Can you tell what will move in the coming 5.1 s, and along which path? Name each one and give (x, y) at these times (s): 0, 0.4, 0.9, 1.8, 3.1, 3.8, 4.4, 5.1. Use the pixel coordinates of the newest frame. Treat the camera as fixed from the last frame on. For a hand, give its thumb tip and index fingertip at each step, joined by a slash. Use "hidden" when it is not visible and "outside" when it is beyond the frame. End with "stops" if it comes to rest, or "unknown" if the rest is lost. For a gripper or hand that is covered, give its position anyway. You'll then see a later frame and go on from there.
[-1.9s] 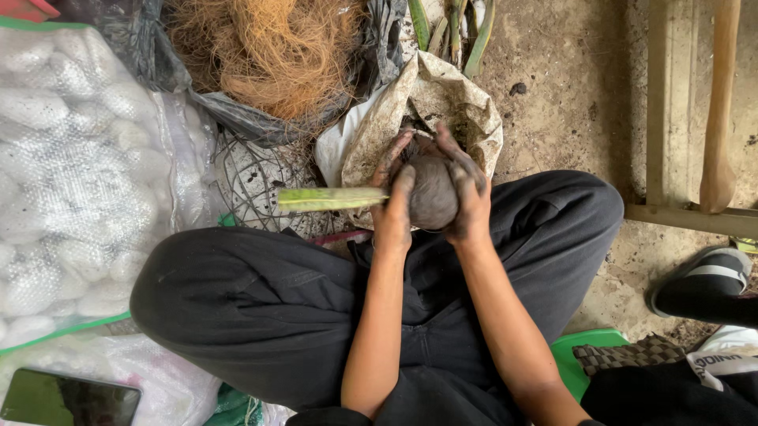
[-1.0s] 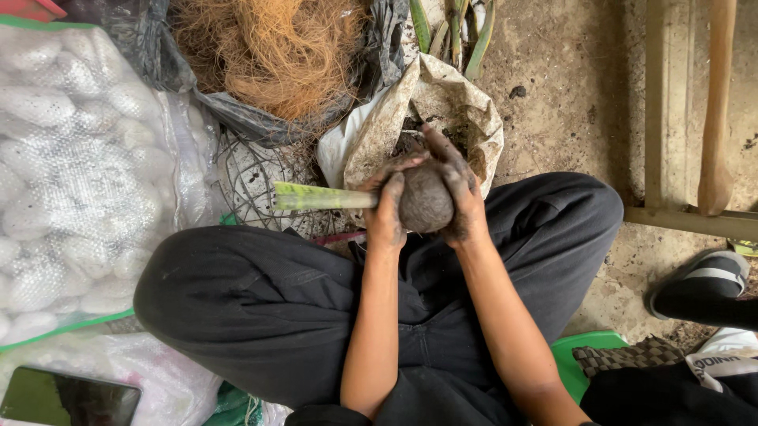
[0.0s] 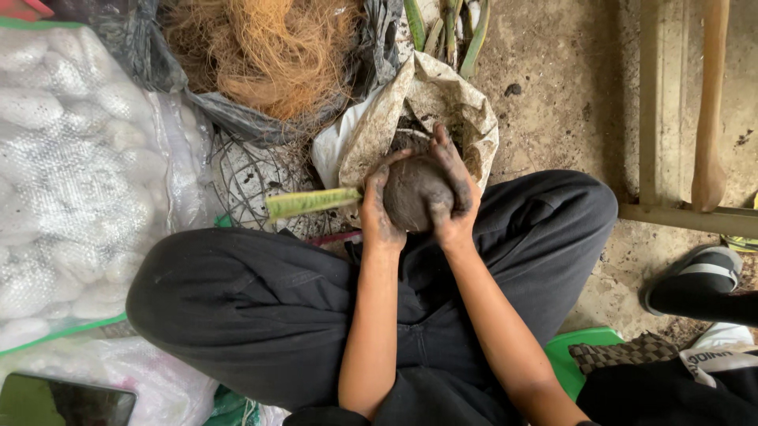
soil ball with snake plant cutting: (412, 193) (414, 193) (411, 197) (413, 193) (409, 193) (362, 190) stops
left hand: (382, 171)/(400, 154) (384, 171)/(400, 161) (388, 177)/(399, 165) (385, 169)/(397, 155) (383, 175)/(401, 157) (329, 175)/(338, 158) (322, 176)/(329, 163) (323, 172)/(329, 159)
right hand: (435, 197)/(436, 144) (455, 188)/(440, 132) (445, 188)/(421, 143) (449, 186)/(432, 139) (432, 188)/(427, 143) (397, 169)/(411, 132) (402, 203)/(419, 157) (411, 185)/(419, 156)

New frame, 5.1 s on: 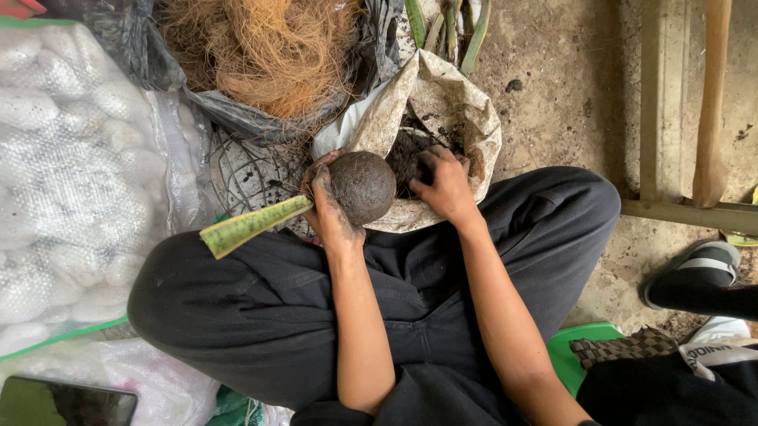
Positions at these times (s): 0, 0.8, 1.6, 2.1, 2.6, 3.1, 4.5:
soil ball with snake plant cutting: (359, 188) (403, 188) (413, 188) (411, 186) (413, 186) (412, 178) (420, 174)
left hand: (323, 170)/(329, 157) (360, 157)/(387, 153) (389, 159)/(369, 151) (391, 160)/(381, 159) (412, 176)/(407, 161) (419, 182)/(403, 150) (425, 180)/(413, 140)
right hand: (412, 182)/(419, 153) (434, 189)/(423, 169) (430, 183)/(440, 185) (419, 202)/(407, 151) (428, 181)/(427, 149) (421, 193)/(423, 148) (445, 185)/(436, 140)

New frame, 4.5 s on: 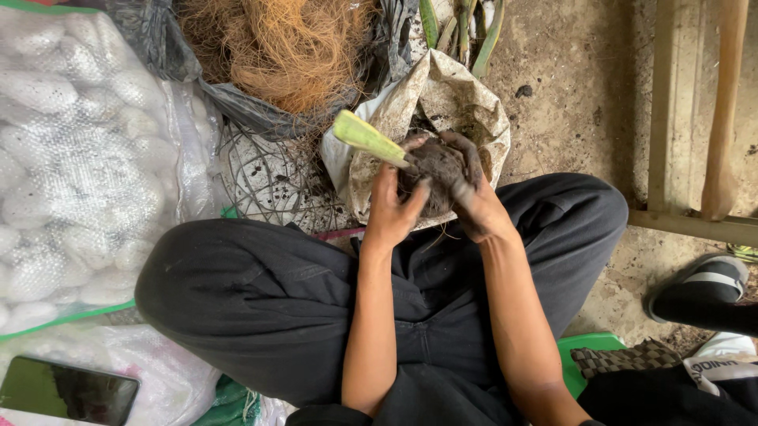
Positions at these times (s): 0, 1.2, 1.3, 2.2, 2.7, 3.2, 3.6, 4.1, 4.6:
soil ball with snake plant cutting: (428, 175) (422, 176) (420, 178) (421, 185) (425, 186) (418, 188) (420, 187) (428, 180) (428, 177)
left hand: (432, 181)/(422, 141) (419, 178)/(399, 140) (415, 172)/(393, 139) (414, 182)/(410, 150) (409, 175)/(415, 152) (401, 169)/(405, 150) (391, 171)/(384, 154) (432, 185)/(418, 144) (421, 170)/(399, 145)
right hand: (452, 186)/(445, 141) (431, 177)/(429, 142) (431, 178)/(436, 133) (441, 174)/(431, 148) (433, 182)/(428, 151) (438, 170)/(426, 140) (467, 179)/(445, 124) (483, 149)/(441, 135) (432, 195)/(445, 139)

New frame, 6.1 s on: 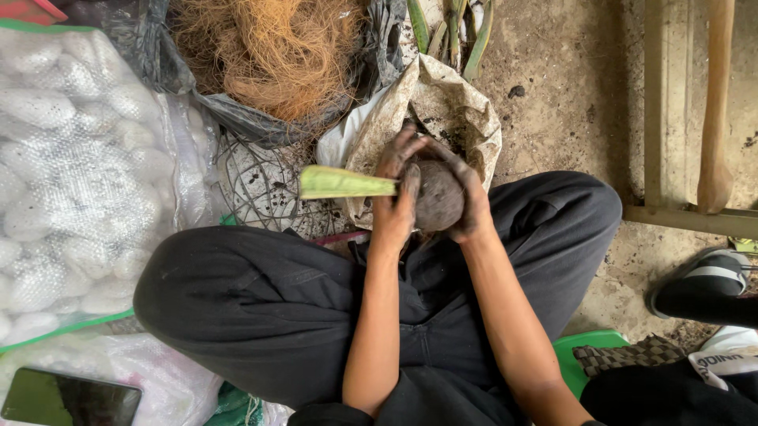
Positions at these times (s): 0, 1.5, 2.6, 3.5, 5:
left hand: (416, 169)/(422, 148) (411, 177)/(411, 151) (420, 190)/(425, 156) (417, 172)/(430, 154) (393, 167)/(406, 139)
right hand: (467, 163)/(433, 142) (469, 172)/(438, 139) (438, 186)/(436, 137) (462, 163)/(432, 141) (466, 202)/(440, 158)

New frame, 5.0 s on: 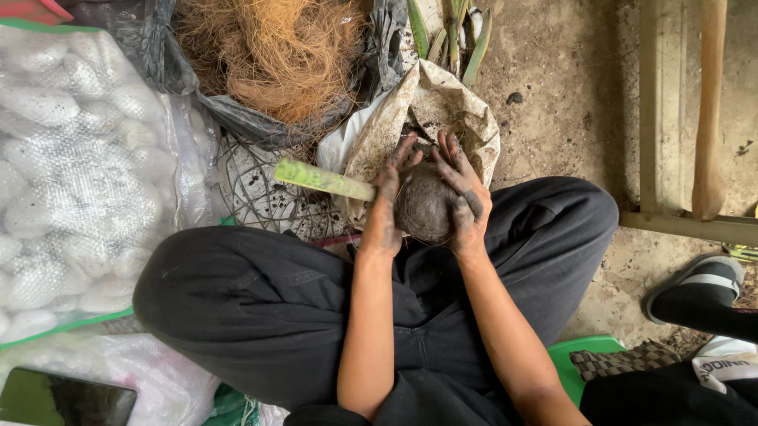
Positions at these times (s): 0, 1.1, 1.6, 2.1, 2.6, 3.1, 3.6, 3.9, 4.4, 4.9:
left hand: (392, 171)/(406, 143) (405, 172)/(416, 159) (400, 176)/(412, 159) (395, 174)/(411, 159) (407, 178)/(417, 170) (390, 174)/(404, 161) (391, 170)/(405, 157) (393, 175)/(416, 163) stops
right hand: (464, 206)/(439, 162) (447, 178)/(433, 152) (449, 187)/(432, 149) (440, 203)/(432, 156) (445, 181)/(431, 147) (432, 195)/(434, 149) (451, 187)/(441, 142) (451, 210)/(444, 150) (454, 179)/(430, 147) (451, 186)/(440, 149)

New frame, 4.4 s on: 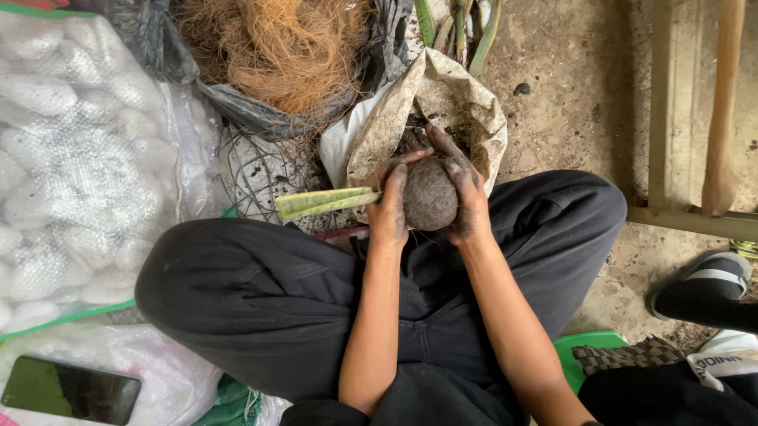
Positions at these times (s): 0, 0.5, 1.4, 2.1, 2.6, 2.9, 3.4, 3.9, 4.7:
left hand: (404, 164)/(416, 154) (399, 165)/(418, 151) (409, 159)/(421, 150) (400, 166)/(417, 156) (407, 165)/(414, 153) (423, 178)/(413, 149) (415, 170)/(415, 152) (399, 164)/(412, 150) (436, 185)/(421, 146)
right hand: (459, 172)/(435, 139) (456, 179)/(445, 141) (474, 174)/(447, 134) (451, 190)/(446, 138) (437, 180)/(430, 142) (442, 185)/(436, 140) (422, 193)/(431, 140) (464, 193)/(450, 146) (463, 177)/(463, 125)

